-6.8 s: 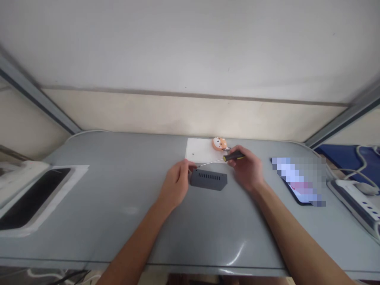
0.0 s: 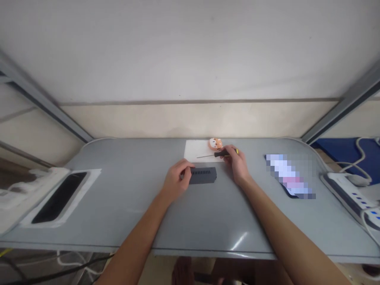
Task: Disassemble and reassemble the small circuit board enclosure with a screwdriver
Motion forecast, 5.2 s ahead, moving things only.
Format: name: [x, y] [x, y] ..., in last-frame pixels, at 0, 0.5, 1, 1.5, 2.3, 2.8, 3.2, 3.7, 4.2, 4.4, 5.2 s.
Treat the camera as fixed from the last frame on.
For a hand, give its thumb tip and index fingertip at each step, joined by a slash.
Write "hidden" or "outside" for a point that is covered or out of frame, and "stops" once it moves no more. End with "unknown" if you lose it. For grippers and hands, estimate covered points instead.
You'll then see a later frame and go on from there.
black and yellow screwdriver: [220, 154] [222, 152] [222, 152] [226, 158] [227, 160] [238, 153] [252, 156] [235, 184] stops
left hand: [189, 168]/[194, 171] [189, 166]/[195, 171] [188, 165]/[194, 169] [178, 162]/[184, 162] [187, 167]/[192, 166] [201, 177]/[199, 170] [199, 170]/[201, 167] [196, 167]/[199, 166] [194, 172]/[199, 168] [195, 171]/[199, 169] [190, 169]/[196, 167]
right hand: [225, 146]/[222, 152] [229, 144]/[225, 150] [229, 145]/[225, 151] [231, 144]/[227, 153] [231, 145]/[226, 155] [248, 142]/[240, 149] [263, 145]/[256, 153] [238, 172]/[234, 186] [241, 173]/[237, 186] [243, 172]/[238, 185] [239, 172]/[237, 186]

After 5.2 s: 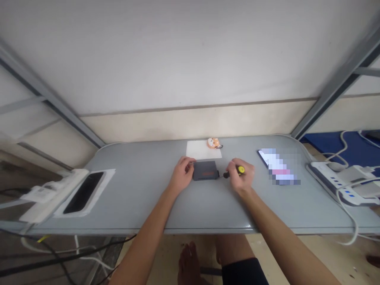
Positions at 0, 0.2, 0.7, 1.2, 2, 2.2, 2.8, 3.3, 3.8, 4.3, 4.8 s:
black and yellow screwdriver: [229, 173] [230, 173] [229, 172] [231, 172] [230, 171] [227, 171] [213, 173] [214, 175] [219, 172] [222, 166] [231, 160]
tiny black screw: hidden hidden hidden hidden [215, 180] [212, 182] [199, 181] [198, 182] [198, 178] [198, 176] [196, 164]
left hand: [191, 164]/[196, 163] [191, 164]/[196, 163] [193, 167]/[198, 164] [192, 167]/[198, 165] [193, 167]/[197, 165] [193, 166]/[197, 165] [192, 164]/[196, 164] [192, 167]/[197, 165] [197, 174]/[199, 173] [200, 177]/[200, 178] [194, 152]/[194, 153]
right hand: [231, 163]/[230, 175] [233, 163]/[230, 175] [233, 163]/[230, 174] [234, 162]/[230, 173] [232, 161]/[230, 171] [229, 160]/[227, 170] [213, 164]/[211, 174] [214, 167]/[213, 178] [222, 160]/[219, 172] [229, 154]/[224, 164] [241, 150]/[233, 156]

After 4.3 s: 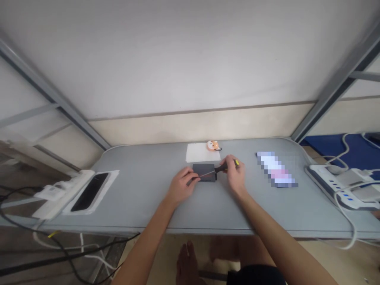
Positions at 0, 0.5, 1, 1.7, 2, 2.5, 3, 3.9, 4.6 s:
black and yellow screwdriver: [220, 168] [230, 163] [227, 164] [219, 159] [219, 159] [229, 155] [223, 155] [224, 152] [226, 166]
dark enclosure base with circuit board: [204, 174] [203, 174] [204, 175] [194, 180] [194, 180] [193, 181] [202, 186] [202, 186] [206, 180]
dark gray enclosure cover: [204, 172] [203, 172] [205, 172] [194, 179] [194, 179] [194, 179] [202, 184] [202, 184] [208, 179]
tiny black screw: [197, 177] [195, 166] [193, 157] [193, 157] [193, 157] [193, 157] [193, 157] hidden hidden
left hand: [199, 178]/[199, 180] [194, 154]/[194, 156] [198, 169]/[197, 165] [192, 165]/[198, 167] [195, 166]/[199, 167] [196, 170]/[199, 168] [200, 169]/[199, 171] [195, 154]/[197, 155] [200, 189]/[204, 168]
right hand: [226, 157]/[222, 166] [239, 153]/[232, 159] [235, 154]/[229, 162] [223, 149]/[220, 157] [223, 149]/[220, 157] [235, 144]/[231, 152] [228, 145]/[224, 152] [231, 143]/[225, 149] [222, 155]/[227, 165]

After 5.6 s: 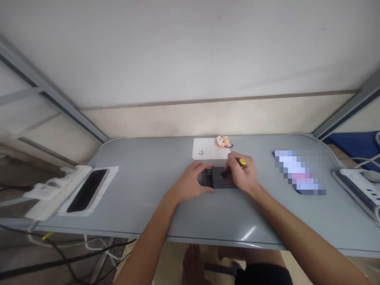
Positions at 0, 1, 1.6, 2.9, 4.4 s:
black and yellow screwdriver: [229, 171] [234, 163] [231, 153] stops
dark gray enclosure cover: [224, 178] [238, 179] stops
left hand: [215, 192]/[215, 168] [214, 183]/[216, 174] [215, 183]/[218, 177] stops
right hand: [228, 159]/[228, 171] [233, 150]/[233, 161] [240, 139]/[232, 140] [238, 135]/[236, 142] [237, 136]/[236, 144]

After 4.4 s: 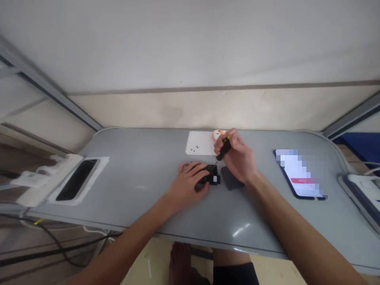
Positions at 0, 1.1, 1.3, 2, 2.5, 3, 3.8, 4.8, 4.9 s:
right hand: [231, 133]/[230, 142] [234, 130]/[227, 139] [238, 129]/[230, 138] [231, 132]/[233, 142] [229, 134]/[230, 140] [231, 133]/[228, 140] [229, 134]/[227, 140] [233, 132]/[224, 144] [233, 132]/[225, 143]

